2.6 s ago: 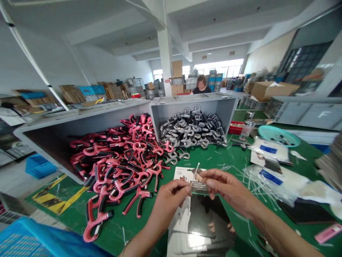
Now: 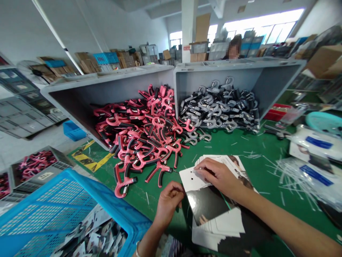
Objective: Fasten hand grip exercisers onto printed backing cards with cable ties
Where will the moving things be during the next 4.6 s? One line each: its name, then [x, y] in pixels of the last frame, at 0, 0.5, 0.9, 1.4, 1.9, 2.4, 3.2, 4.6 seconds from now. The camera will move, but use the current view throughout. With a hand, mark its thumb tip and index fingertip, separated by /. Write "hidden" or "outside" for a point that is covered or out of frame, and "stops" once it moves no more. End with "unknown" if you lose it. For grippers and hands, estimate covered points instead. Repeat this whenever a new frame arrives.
printed backing card: [209, 193] [210, 195] [206, 196] [207, 196] [211, 197] [218, 187] [228, 184] [235, 205]
gray hand grip exerciser: [204, 137] [204, 137] [204, 137] [204, 137] [204, 137] [204, 137] [207, 136] [225, 185]
white cable tie: [202, 170] [198, 169] [195, 171] [194, 168] [188, 168] [222, 207] hidden hidden
left hand: [186, 193]/[184, 193] [189, 182]/[194, 179] [192, 183]/[192, 176] [192, 185]/[188, 177] [185, 169]/[187, 168] [207, 200]/[197, 182] [201, 176]/[200, 170] [214, 187]/[214, 175]
right hand: [199, 170]/[196, 172] [197, 170]/[194, 171] [195, 173]/[191, 173] [195, 178]/[192, 176] [192, 177]/[191, 179] [221, 143]/[216, 141] [210, 142]/[210, 138] [239, 183]/[228, 172]

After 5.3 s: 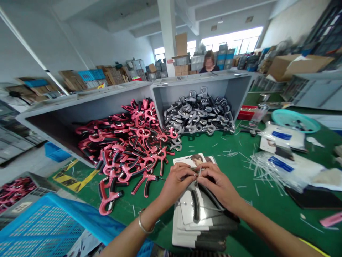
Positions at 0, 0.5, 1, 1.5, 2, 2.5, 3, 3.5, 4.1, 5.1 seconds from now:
gray hand grip exerciser: [198, 186] [196, 184] [196, 184] [193, 178] [193, 184] [192, 184] [194, 183] stops
left hand: [197, 177]/[198, 177] [196, 177]/[199, 177] [195, 175]/[196, 177] [208, 209]/[205, 200] [180, 205]/[182, 202] [189, 200]/[192, 196] [190, 201]/[192, 199] [190, 201]/[191, 201] [189, 202]/[190, 199] [192, 201]/[195, 200]
right hand: [200, 177]/[201, 182] [198, 184]/[200, 190] [198, 179]/[197, 182] [201, 177]/[198, 172] [198, 202]/[197, 208] [194, 199]/[192, 199] [200, 201]/[203, 206] [196, 200]/[200, 205] [197, 200]/[199, 204] [199, 200]/[202, 203]

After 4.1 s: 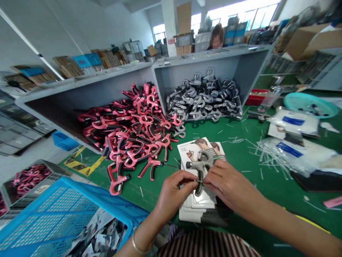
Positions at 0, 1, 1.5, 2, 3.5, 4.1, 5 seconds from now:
yellow-handled cutting pliers: [304, 219] [304, 219] [304, 219] [304, 219] hidden [217, 164] [216, 178]
left hand: [196, 183]/[197, 181] [199, 183]/[202, 181] [198, 180]/[200, 180] [199, 178]/[198, 183] [196, 174]/[190, 156] [196, 174]/[188, 156] [194, 172]/[189, 156]

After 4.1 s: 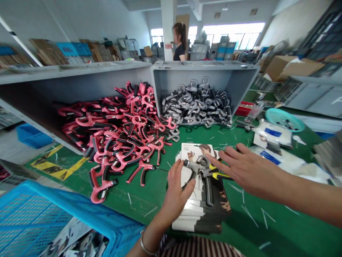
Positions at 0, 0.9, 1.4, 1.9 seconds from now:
yellow-handled cutting pliers: [214, 171] [211, 184] [224, 171] [239, 187]
left hand: [192, 180]/[184, 162] [190, 178]/[185, 162] [182, 178]/[177, 161] [150, 180]/[143, 164]
right hand: [233, 169]/[208, 159] [225, 183]/[206, 169] [230, 181]/[223, 167] unknown

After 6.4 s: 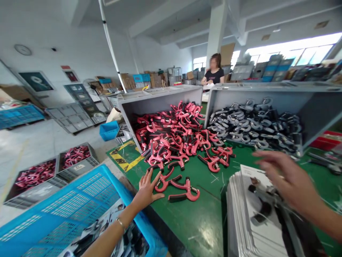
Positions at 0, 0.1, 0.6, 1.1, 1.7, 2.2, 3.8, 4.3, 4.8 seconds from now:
printed backing card: [270, 214] [270, 214] [270, 214] [270, 214] [211, 194] [184, 188] [173, 188] stops
gray hand grip exerciser: [273, 202] [273, 202] [273, 202] [273, 202] [223, 195] [186, 182] [172, 187] stops
pink hand grip exerciser: [186, 192] [186, 190] [208, 160] hidden hidden hidden hidden hidden hidden
left hand: [164, 193]/[160, 172] [171, 190]/[167, 169] [199, 165]/[197, 152] [209, 157]/[210, 151] [210, 191]/[205, 184] [178, 185]/[179, 184] unknown
right hand: [238, 169]/[230, 154] [194, 197]/[183, 171] [206, 162]/[199, 148] [271, 148]/[266, 140] [242, 255]/[231, 218] outside/[263, 252] unknown

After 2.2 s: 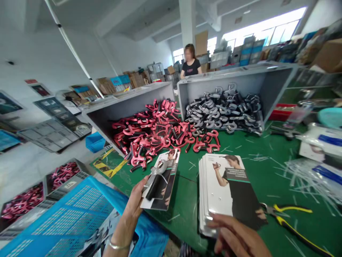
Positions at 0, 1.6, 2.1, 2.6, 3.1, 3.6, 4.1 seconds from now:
printed backing card: [161, 180] [154, 182] stops
gray hand grip exerciser: [158, 173] [152, 181] stops
printed backing card: [232, 191] [232, 191] [232, 191] [232, 191] [220, 174] [201, 182] [201, 186]
white cable tie: hidden hidden hidden [252, 205] [268, 174] [212, 166] [217, 171]

